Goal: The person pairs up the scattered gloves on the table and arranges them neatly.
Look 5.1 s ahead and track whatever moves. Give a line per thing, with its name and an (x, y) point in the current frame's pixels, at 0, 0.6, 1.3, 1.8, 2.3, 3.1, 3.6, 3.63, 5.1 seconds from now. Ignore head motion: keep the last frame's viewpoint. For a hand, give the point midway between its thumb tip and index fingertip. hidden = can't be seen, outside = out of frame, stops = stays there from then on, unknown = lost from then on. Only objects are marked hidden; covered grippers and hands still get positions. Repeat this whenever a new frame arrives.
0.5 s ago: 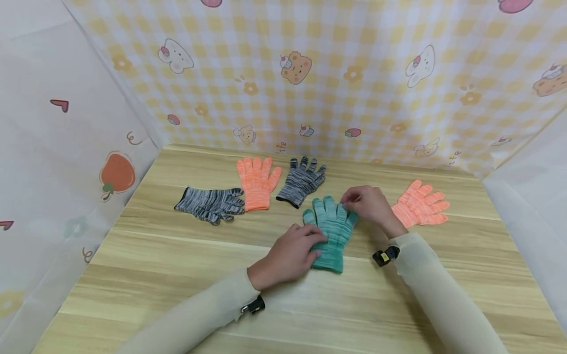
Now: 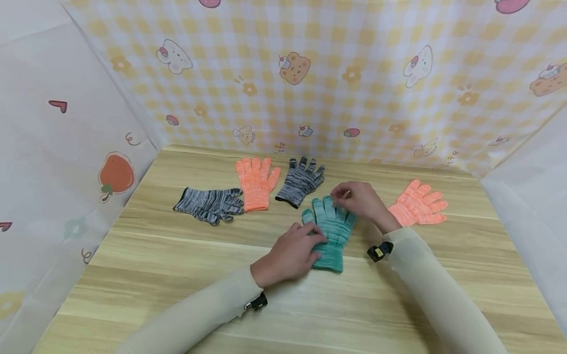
left hand: (322, 250) (321, 250) (321, 250) (321, 250) (322, 251) (325, 256) (328, 260) (328, 260) (306, 216)
right hand: (330, 200) (326, 199) (317, 203) (314, 210) (320, 205) (335, 214) (339, 216) (339, 216) (347, 184)

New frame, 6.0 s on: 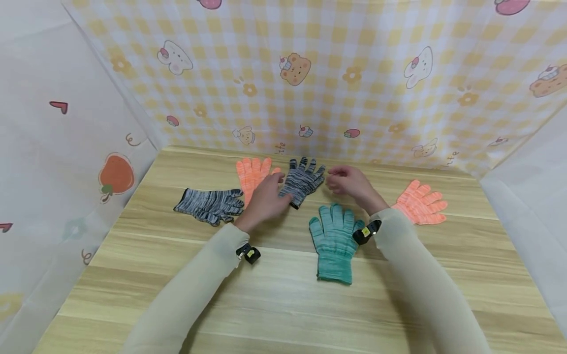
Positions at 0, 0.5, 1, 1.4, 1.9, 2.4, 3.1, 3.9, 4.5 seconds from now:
gray and black knit glove: (300, 183) (301, 182) (302, 184) (303, 186) (304, 190) (303, 196) (304, 196) (308, 199) (306, 206)
left hand: (285, 184) (285, 185) (285, 195) (288, 198) (287, 198) (290, 199) (292, 196) (293, 202) (291, 211)
right hand: (325, 176) (317, 173) (316, 173) (319, 172) (316, 176) (312, 179) (315, 182) (321, 183) (318, 188)

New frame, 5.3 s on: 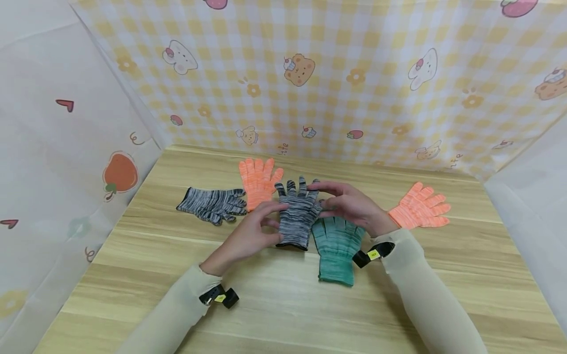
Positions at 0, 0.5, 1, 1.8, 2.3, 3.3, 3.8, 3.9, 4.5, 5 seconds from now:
gray and black knit glove: (299, 215) (291, 225) (287, 232) (282, 242) (282, 244) (282, 245) stops
left hand: (283, 222) (275, 232) (273, 240) (267, 249) (266, 251) (267, 255) (266, 255) (265, 253) (244, 220) (222, 201)
right hand: (312, 196) (304, 204) (298, 214) (293, 217) (295, 214) (294, 216) (293, 215) (294, 212) (294, 200) (280, 200)

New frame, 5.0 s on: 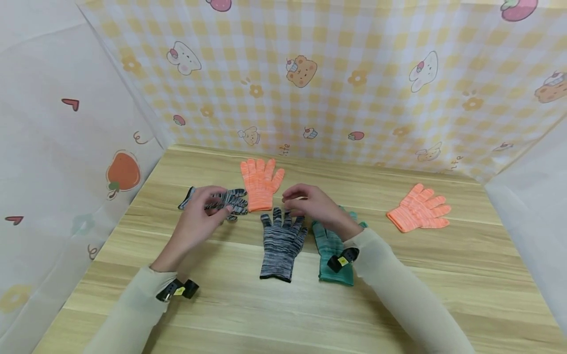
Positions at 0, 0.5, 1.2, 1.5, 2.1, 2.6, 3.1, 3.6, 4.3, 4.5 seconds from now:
left hand: (224, 200) (208, 193) (195, 195) (194, 196) (195, 202) (190, 199) (193, 204) (200, 201) (209, 195) (208, 193)
right hand: (281, 200) (262, 199) (242, 201) (240, 200) (235, 204) (234, 205) (234, 206) (234, 203) (242, 190) (246, 186)

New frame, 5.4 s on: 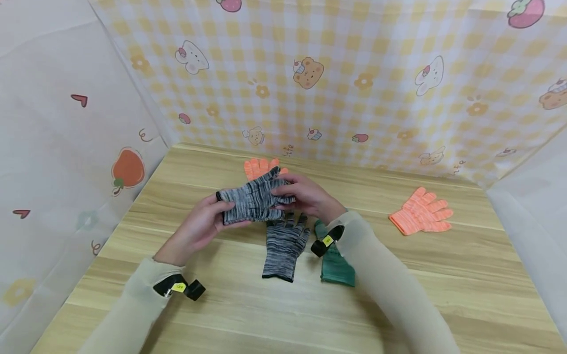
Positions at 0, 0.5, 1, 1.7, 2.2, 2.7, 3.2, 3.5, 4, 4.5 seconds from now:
gray and black knit glove: (255, 200) (271, 207) (278, 215) (285, 206) (286, 224) (285, 237) stops
left hand: (234, 199) (250, 212) (257, 222) (264, 218) (266, 240) (270, 254) stops
right hand: (267, 187) (280, 192) (286, 195) (290, 178) (285, 195) (283, 205) (282, 209) stops

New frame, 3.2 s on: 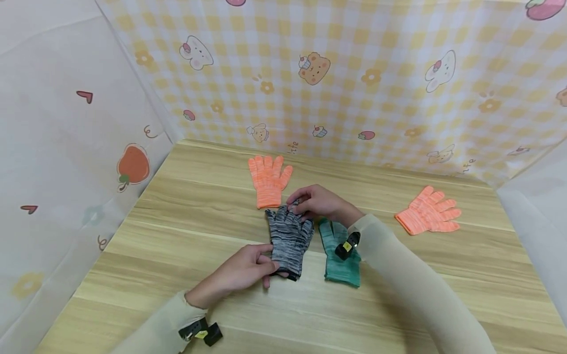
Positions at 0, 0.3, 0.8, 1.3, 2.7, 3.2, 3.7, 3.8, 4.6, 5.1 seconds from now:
left hand: (275, 255) (274, 254) (274, 255) (272, 252) (269, 253) (265, 255) (264, 255) (263, 253) (272, 253) (272, 253)
right hand: (286, 207) (287, 205) (289, 208) (290, 207) (299, 209) (301, 228) (301, 223) (300, 216) (291, 208) (283, 209)

